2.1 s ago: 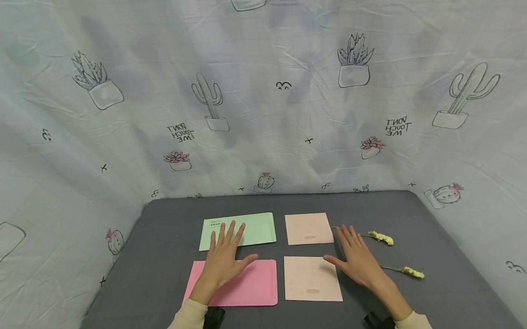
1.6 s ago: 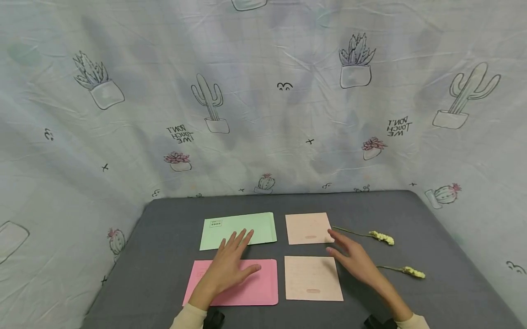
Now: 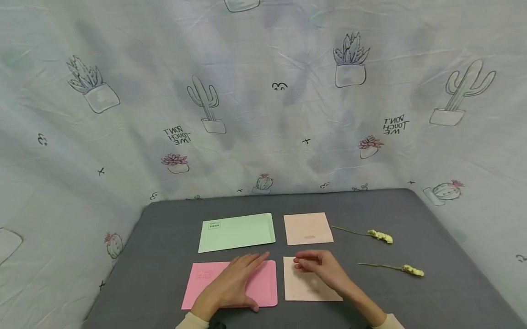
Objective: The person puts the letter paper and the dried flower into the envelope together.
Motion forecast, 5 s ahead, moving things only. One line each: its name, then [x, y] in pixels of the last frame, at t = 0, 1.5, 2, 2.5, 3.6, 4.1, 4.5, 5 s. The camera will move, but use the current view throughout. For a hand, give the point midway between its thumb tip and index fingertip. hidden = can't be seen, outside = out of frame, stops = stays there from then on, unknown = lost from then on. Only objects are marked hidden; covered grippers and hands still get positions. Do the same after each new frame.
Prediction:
right hand: [296, 261] [270, 288] [269, 289] [272, 288] [319, 268] [320, 269] [323, 260] [329, 261]

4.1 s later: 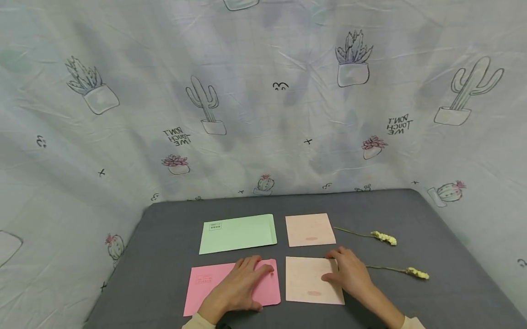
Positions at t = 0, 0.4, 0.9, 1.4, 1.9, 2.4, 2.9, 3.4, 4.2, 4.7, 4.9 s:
peach letter paper: [314, 280] [313, 282] [311, 283] [307, 280] [308, 273] [302, 279] [299, 280] [299, 278] [294, 279] [289, 279] [288, 278]
right hand: [322, 271] [325, 263] [331, 264] [327, 266] [328, 260] [320, 267] [318, 269] [318, 267] [313, 267] stops

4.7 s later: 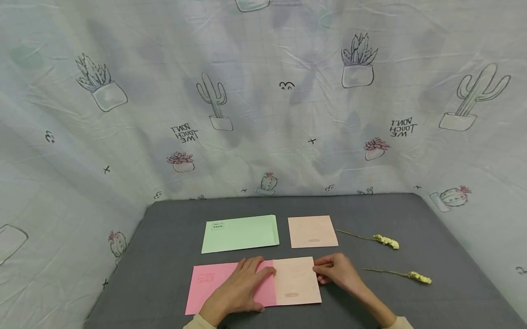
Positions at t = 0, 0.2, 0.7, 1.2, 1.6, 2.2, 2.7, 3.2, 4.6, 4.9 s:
right hand: [311, 271] [311, 270] [307, 271] [300, 274] [297, 272] [293, 273] [293, 271] [289, 274] [276, 277] [275, 278]

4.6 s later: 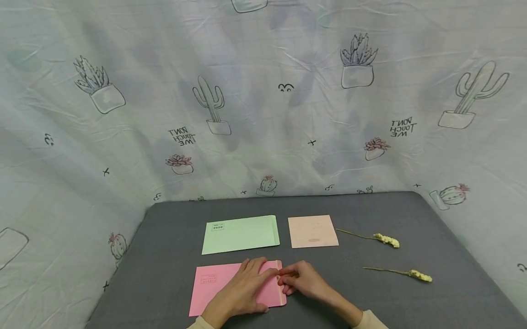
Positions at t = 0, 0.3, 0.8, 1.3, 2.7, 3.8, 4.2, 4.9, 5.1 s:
yellow dried flower: [412, 273] [412, 273] [412, 273] [412, 273] [410, 271] [393, 260] [370, 257] [344, 261] [338, 260]
right hand: [276, 281] [274, 282] [275, 276] [322, 258] [407, 269] [395, 266] [372, 263] [343, 267] [338, 267]

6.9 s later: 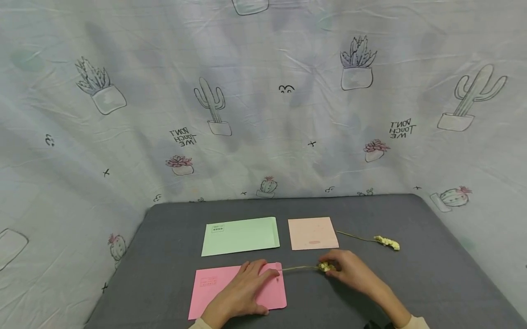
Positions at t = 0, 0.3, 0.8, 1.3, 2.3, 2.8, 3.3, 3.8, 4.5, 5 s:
yellow dried flower: [320, 267] [316, 267] [312, 267] [298, 270] [296, 271] [297, 272] [314, 272] [327, 273] [304, 274] [294, 277]
right hand: [320, 271] [316, 271] [311, 272] [298, 274] [299, 271] [298, 273] [317, 273] [332, 274] [307, 273] [297, 276]

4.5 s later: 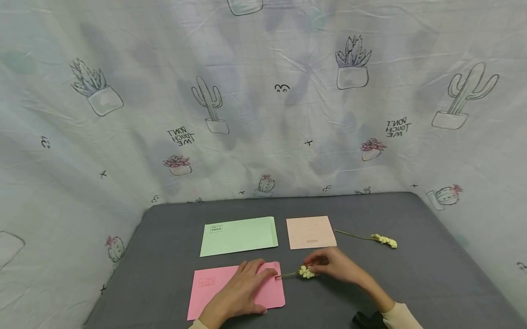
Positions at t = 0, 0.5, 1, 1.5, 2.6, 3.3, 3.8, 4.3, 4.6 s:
pink envelope: [236, 290] [237, 289] [236, 290] [240, 300] stops
yellow dried flower: [301, 272] [292, 275] [283, 280] [284, 291] [281, 290] hidden hidden hidden hidden
left hand: [270, 296] [270, 296] [270, 296] [275, 303] [275, 303] [275, 304] [276, 304] [277, 280] [271, 256]
right hand: [305, 271] [295, 274] [285, 279] [280, 290] [280, 295] [278, 296] [288, 267] [280, 248] [275, 243]

